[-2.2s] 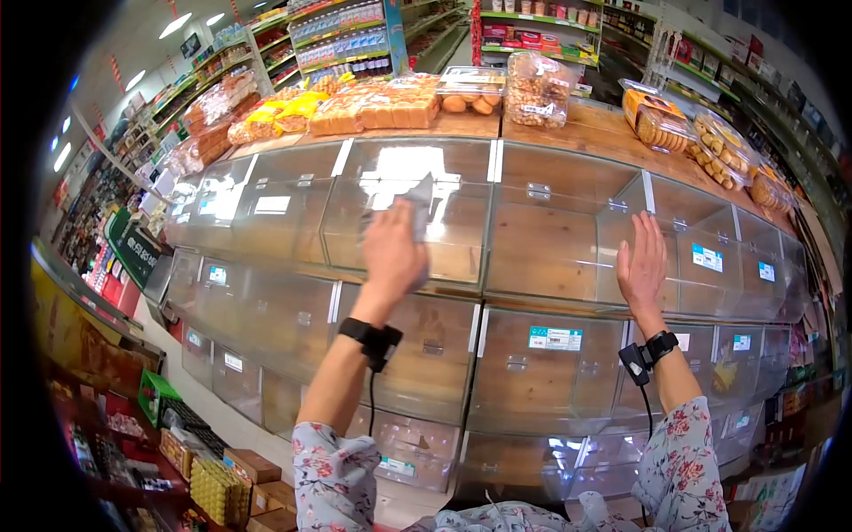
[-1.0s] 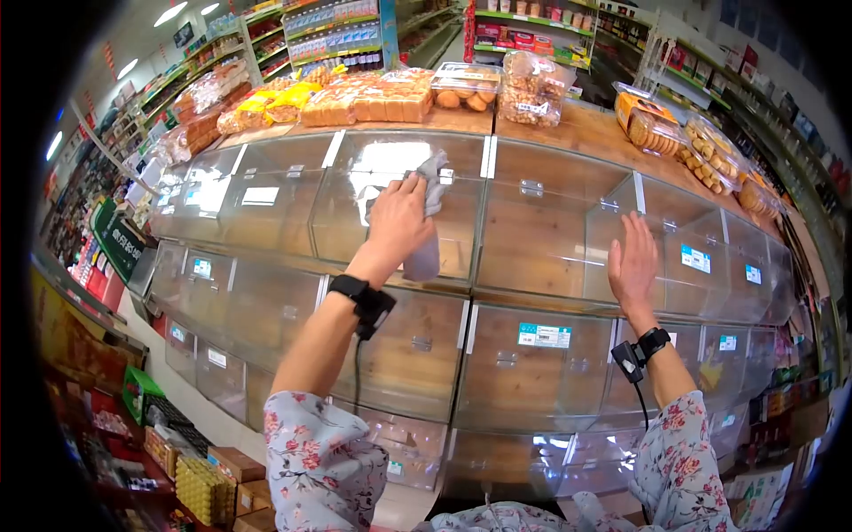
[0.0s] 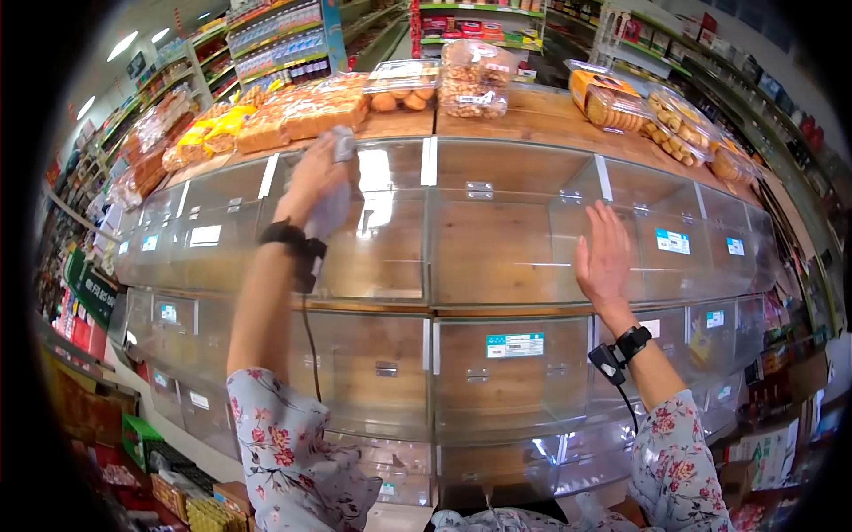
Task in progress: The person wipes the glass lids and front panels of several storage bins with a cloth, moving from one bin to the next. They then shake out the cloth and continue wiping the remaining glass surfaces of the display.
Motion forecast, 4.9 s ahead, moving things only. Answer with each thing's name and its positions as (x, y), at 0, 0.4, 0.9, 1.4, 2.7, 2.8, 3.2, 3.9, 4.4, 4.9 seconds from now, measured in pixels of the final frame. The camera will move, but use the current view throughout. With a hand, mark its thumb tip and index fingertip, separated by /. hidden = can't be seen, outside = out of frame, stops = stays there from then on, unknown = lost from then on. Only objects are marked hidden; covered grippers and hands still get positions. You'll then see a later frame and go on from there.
gray cloth: (338, 173) (406, 217) (290, 339) (414, 347) (435, 416) (439, 434) (482, 447) (688, 499) (738, 485) (742, 459)
left hand: (342, 165)/(334, 137) (407, 242)/(417, 199) (288, 333)/(278, 311) (399, 366)/(404, 327) (442, 440)/(427, 412) (439, 439)/(424, 411) (482, 438)/(477, 428) (677, 495)/(680, 483) (733, 456)/(737, 442) (748, 447)/(743, 447)
right hand: (583, 240)/(594, 209) (582, 239)/(592, 209) (583, 235)/(592, 206) (583, 234)/(594, 206) (681, 417)/(681, 407) (675, 428)/(673, 420) (683, 443)/(677, 436) (705, 507)/(701, 500) (746, 507)/(739, 507) (750, 475)/(740, 468)

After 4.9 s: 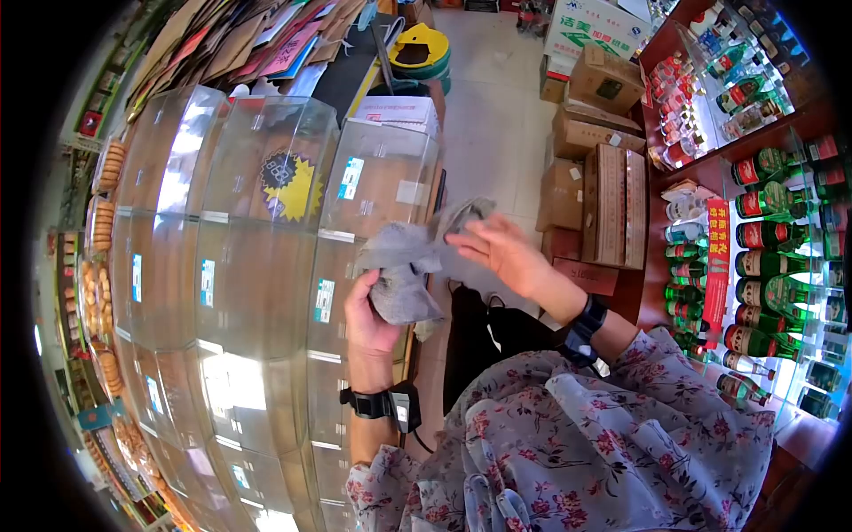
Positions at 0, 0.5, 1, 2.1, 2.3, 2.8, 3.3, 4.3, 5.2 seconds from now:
gray cloth: (406, 263) (401, 180) (378, 179) (392, 140) (394, 150) (318, 219) (347, 153) (370, 197) (398, 147)
left hand: (369, 267)/(385, 251) (385, 189)/(396, 178) (358, 176)/(359, 174) (431, 161)/(409, 149) (361, 203)/(363, 190) (335, 213)/(329, 223) (375, 134)/(352, 129) (395, 185)/(373, 185) (426, 136)/(405, 131)
right hand: (479, 223)/(472, 207) (408, 166)/(400, 178) (382, 147)/(385, 163) (376, 100)/(368, 124) (393, 98)/(393, 114) (359, 114)/(360, 114) (348, 118)/(354, 132) (338, 127)/(354, 129) (339, 126)/(352, 136)

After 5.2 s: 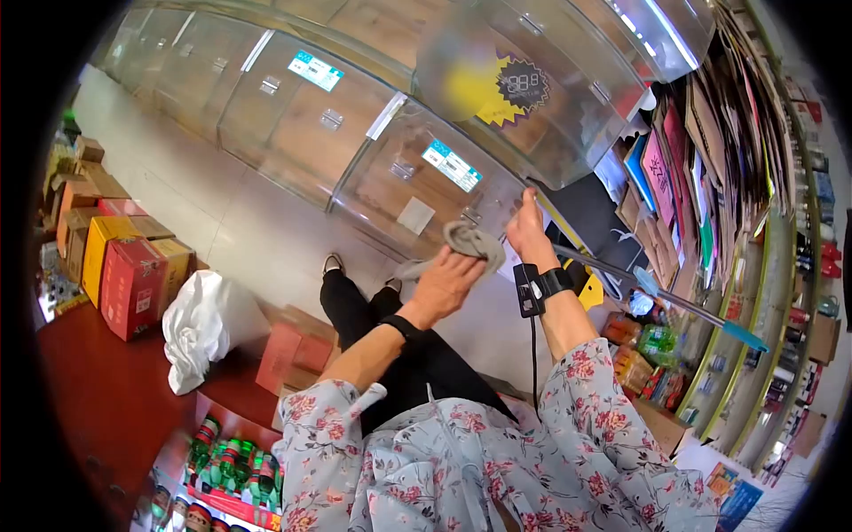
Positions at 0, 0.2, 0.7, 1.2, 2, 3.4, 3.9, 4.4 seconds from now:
gray cloth: (467, 246) (443, 248) (369, 245) (430, 228) (341, 96) (262, 93) (295, 92) (253, 127)
left hand: (465, 284)/(483, 263) (434, 280)/(454, 265) (401, 259)/(391, 253) (415, 230)/(413, 242) (376, 125)/(377, 102) (281, 113)/(286, 95) (319, 108)/(328, 85) (269, 150)/(268, 131)
right hand: (533, 184)/(514, 191) (534, 183)/(515, 190) (533, 186)/(516, 192) (536, 184)/(518, 191) (531, 188)/(518, 197) (343, 95)/(362, 65) (346, 85)/(364, 61) (338, 91)/(363, 65)

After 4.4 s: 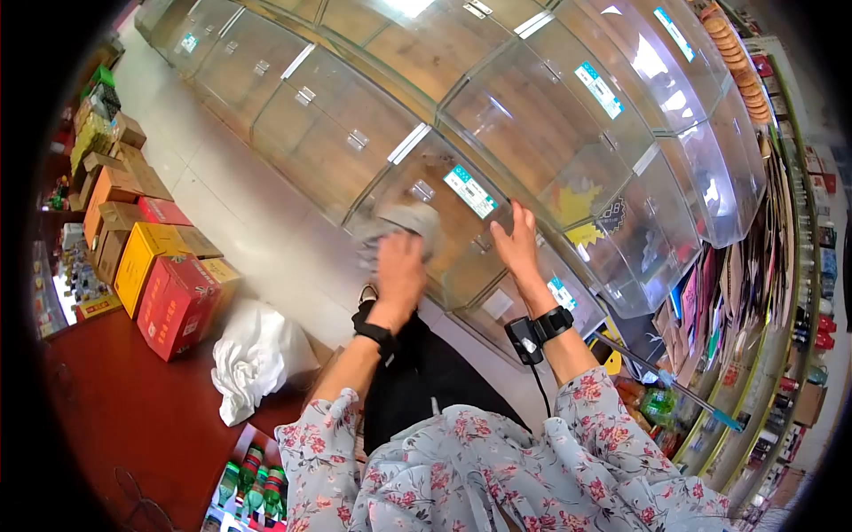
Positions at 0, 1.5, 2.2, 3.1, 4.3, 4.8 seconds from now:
gray cloth: (399, 230) (445, 305) (379, 199) (345, 103) (298, 80) (343, 164)
left hand: (417, 259)/(417, 240) (450, 291)/(459, 292) (404, 225)/(401, 205) (371, 129)/(380, 113) (315, 98)/(318, 78) (353, 196)/(363, 182)
right hand: (493, 225)/(512, 201) (485, 228)/(511, 196) (485, 229)/(509, 199) (406, 153)/(423, 112) (418, 146)/(419, 114) (423, 143)/(418, 113)

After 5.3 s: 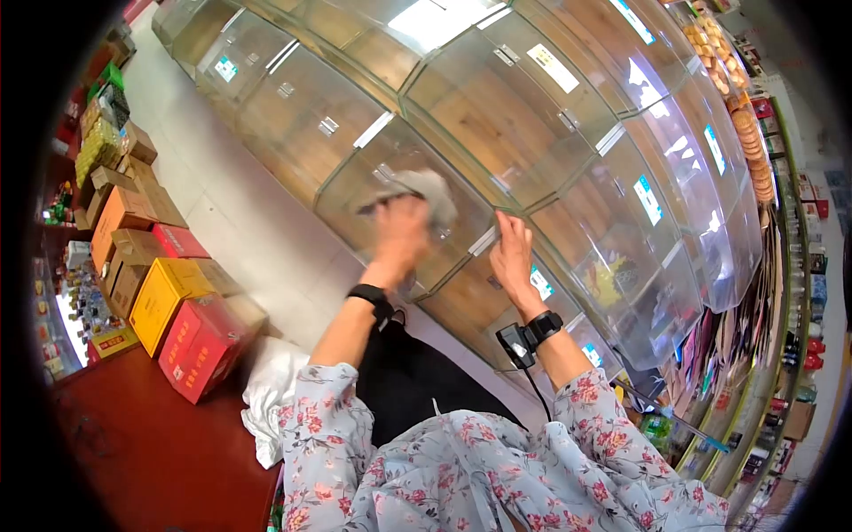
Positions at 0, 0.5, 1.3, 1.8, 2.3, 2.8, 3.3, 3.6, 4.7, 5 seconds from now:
gray cloth: (413, 199) (429, 268) (432, 289) (351, 226) (350, 172) (306, 72) (336, 111) (293, 53) (322, 127) (259, 99)
left hand: (420, 225)/(421, 203) (431, 296)/(441, 278) (435, 319)/(444, 301) (371, 239)/(350, 230) (371, 199)/(365, 174) (309, 89)/(310, 79) (350, 129)/(362, 115) (290, 73)/(300, 57) (339, 149)/(350, 140) (253, 119)/(259, 103)
right hand: (503, 241)/(499, 213) (502, 241)/(499, 212) (502, 241)/(499, 211) (497, 240)/(499, 210) (490, 241)/(498, 212) (376, 148)/(380, 114) (384, 129)/(390, 95) (381, 126)/(383, 98) (383, 126)/(386, 102) (375, 121)/(383, 101)

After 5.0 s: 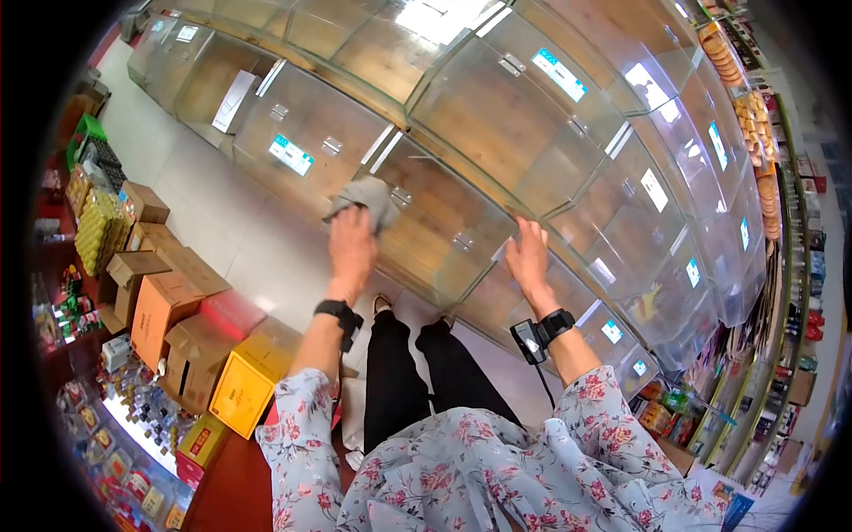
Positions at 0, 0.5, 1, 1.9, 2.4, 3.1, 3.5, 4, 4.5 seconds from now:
gray cloth: (363, 205) (393, 244) (418, 265) (354, 217) (279, 97) (275, 75) (320, 135) (336, 129) (319, 178)
left hand: (364, 232)/(366, 211) (393, 273)/(398, 252) (425, 288)/(430, 272) (367, 244)/(363, 224) (284, 121)/(282, 103) (279, 97)/(283, 85) (337, 152)/(349, 138) (358, 149)/(366, 138) (316, 208)/(325, 192)
right hand: (513, 241)/(516, 217) (514, 243)/(516, 216) (517, 242)/(515, 218) (507, 242)/(511, 214) (387, 161)/(387, 125) (387, 161)/(393, 118) (390, 159)/(392, 119) stops

